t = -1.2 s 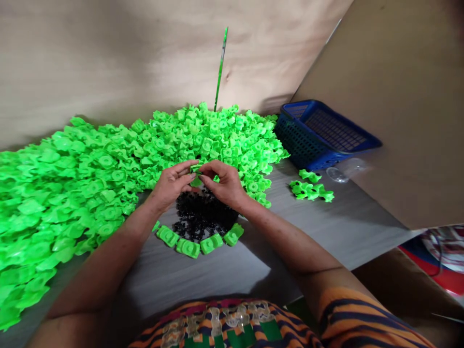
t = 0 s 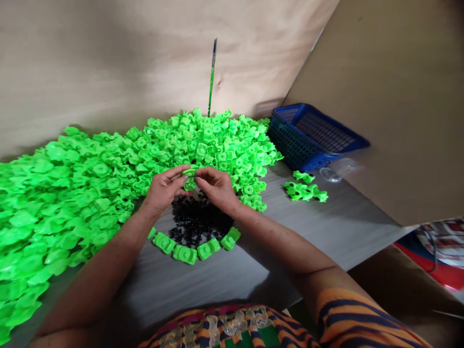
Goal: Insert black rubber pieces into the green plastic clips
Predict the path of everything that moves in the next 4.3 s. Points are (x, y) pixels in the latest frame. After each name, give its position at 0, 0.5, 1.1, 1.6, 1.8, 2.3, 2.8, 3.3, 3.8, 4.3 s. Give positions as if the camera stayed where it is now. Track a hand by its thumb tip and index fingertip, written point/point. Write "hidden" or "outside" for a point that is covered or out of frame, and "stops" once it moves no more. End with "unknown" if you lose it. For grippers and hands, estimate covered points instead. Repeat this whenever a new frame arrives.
green plastic clip: (190, 177) (191, 178) (191, 179) (190, 180) (178, 174) (182, 173) (185, 175) stops
left hand: (194, 176)/(191, 167) (195, 177)/(193, 169) (198, 181)/(194, 170) (193, 177)/(191, 169) (180, 169)/(178, 162) (184, 175)/(181, 161) (185, 173)/(184, 163) (192, 177)/(189, 165) stops
right hand: (191, 178)/(194, 178) (191, 177)/(195, 177) (191, 177)/(198, 178) (190, 174)/(196, 177) (190, 187)/(188, 191) (193, 197)/(191, 200) (197, 183)/(200, 186) stops

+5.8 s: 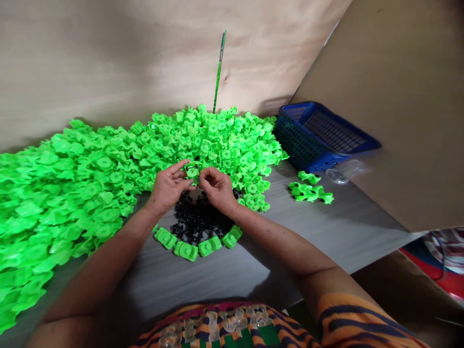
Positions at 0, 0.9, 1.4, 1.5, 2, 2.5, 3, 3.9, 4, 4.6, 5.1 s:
left hand: (198, 182)/(194, 161) (194, 179)/(191, 163) (199, 178)/(196, 166) (200, 179)/(194, 162) (193, 176)/(186, 157) (193, 172)/(185, 164) (194, 174)/(187, 164) (191, 166)/(184, 157) (192, 167)/(185, 158) (191, 171)/(188, 166) (185, 169)/(191, 163)
right hand: (196, 179)/(201, 182) (190, 185)/(193, 175) (190, 181)/(196, 171) (190, 183)/(196, 170) (198, 183)/(193, 162) (205, 184)/(192, 180) (208, 182)/(196, 181) (211, 178)/(200, 181) (210, 181)/(194, 171) (206, 178)/(189, 162) (210, 173)/(188, 156)

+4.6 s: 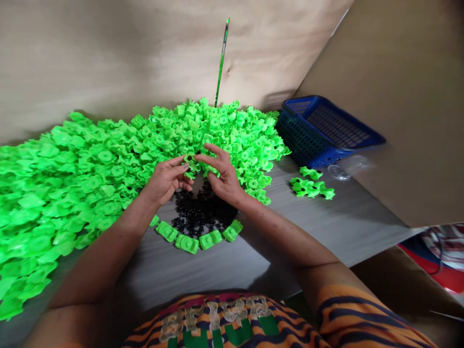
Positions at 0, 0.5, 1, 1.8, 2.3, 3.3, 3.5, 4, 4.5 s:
green plastic clip: (191, 165) (189, 167) (187, 167) (189, 163) (184, 157) (184, 160) (185, 160) (185, 162) (190, 169)
left hand: (193, 165)/(190, 160) (186, 163)/(193, 157) (183, 159)/(193, 155) (188, 159)/(189, 150) (189, 157)/(182, 147) (180, 157)/(175, 150) (179, 159)/(176, 151) (178, 159)/(176, 151) (187, 166)/(185, 158)
right hand: (208, 172)/(191, 156) (211, 168)/(190, 151) (216, 166)/(194, 146) (218, 161)/(209, 134) (195, 179)/(181, 162) (202, 184)/(186, 174) (202, 183)/(181, 167) (203, 180)/(187, 181) (208, 175)/(188, 168)

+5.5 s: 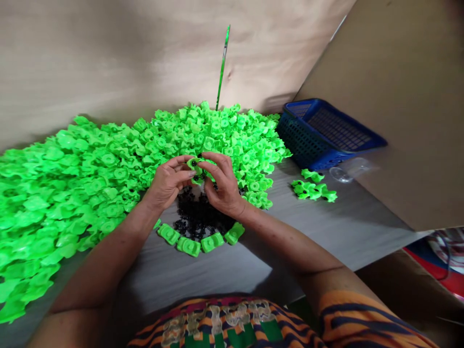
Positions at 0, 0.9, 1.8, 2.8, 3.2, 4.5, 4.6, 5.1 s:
green plastic clip: (196, 170) (195, 169) (194, 167) (193, 168) (179, 159) (186, 162) (189, 165) (195, 173)
left hand: (198, 173)/(193, 159) (197, 171)/(192, 160) (194, 168)/(189, 157) (195, 168)/(188, 158) (178, 158)/(171, 148) (185, 162)/(178, 152) (189, 164)/(182, 156) (191, 167)/(184, 165)
right hand: (210, 178)/(194, 163) (210, 180)/(195, 177) (210, 178)/(196, 174) (212, 177)/(192, 162) (207, 182)/(184, 156) (191, 190)/(186, 161) (190, 187)/(188, 165) (201, 174)/(203, 174)

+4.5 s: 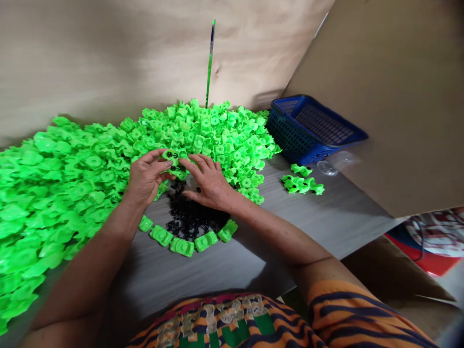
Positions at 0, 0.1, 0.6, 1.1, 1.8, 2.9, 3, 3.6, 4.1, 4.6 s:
green plastic clip: (175, 161) (178, 165) (184, 173) (278, 189) (274, 191) stops
green plastic clip: (301, 185) (301, 185) (301, 185) (301, 185) (301, 185) (299, 187) (299, 185) (289, 186) (285, 185) (285, 185)
left hand: (174, 162)/(167, 152) (178, 164)/(171, 155) (181, 166)/(174, 164) (186, 186)/(186, 181) (187, 187)/(189, 183) (190, 188)/(192, 184) stops
right hand: (182, 190)/(176, 161) (181, 187)/(178, 164) (192, 173)/(194, 173) (284, 187)/(286, 191) (291, 197)/(288, 201) (302, 195)/(298, 181) (306, 193)/(301, 182) (292, 192)/(287, 185) (307, 188)/(304, 179) (306, 189)/(304, 190)

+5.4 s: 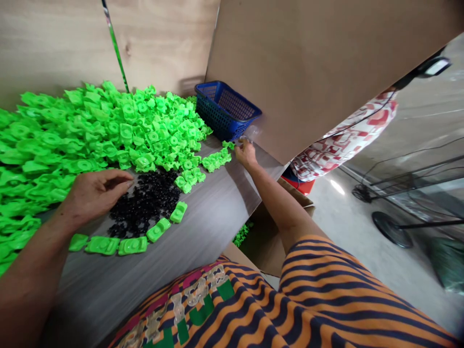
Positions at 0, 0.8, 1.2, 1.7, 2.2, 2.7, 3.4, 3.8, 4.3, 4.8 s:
green plastic clip: hidden hidden hidden (193, 159) (196, 151) (113, 155) (95, 150) (93, 153) (98, 154) (96, 156)
left hand: (129, 183)/(133, 181) (129, 183)/(133, 181) (130, 183)/(134, 181) (127, 181)/(133, 180) (127, 181)/(134, 181) (123, 164)/(115, 145) (108, 154)/(94, 147) (110, 156)/(101, 145) (115, 159)/(102, 146) (93, 149)/(92, 141)
right hand: (236, 147)/(235, 142) (237, 148)/(235, 152) (202, 158)/(198, 156) (198, 162)/(189, 159) (199, 151)/(192, 151) (119, 162)/(124, 161) (145, 102)/(137, 89) (203, 147)/(200, 146) (202, 153)/(200, 150) (142, 151)/(141, 154)

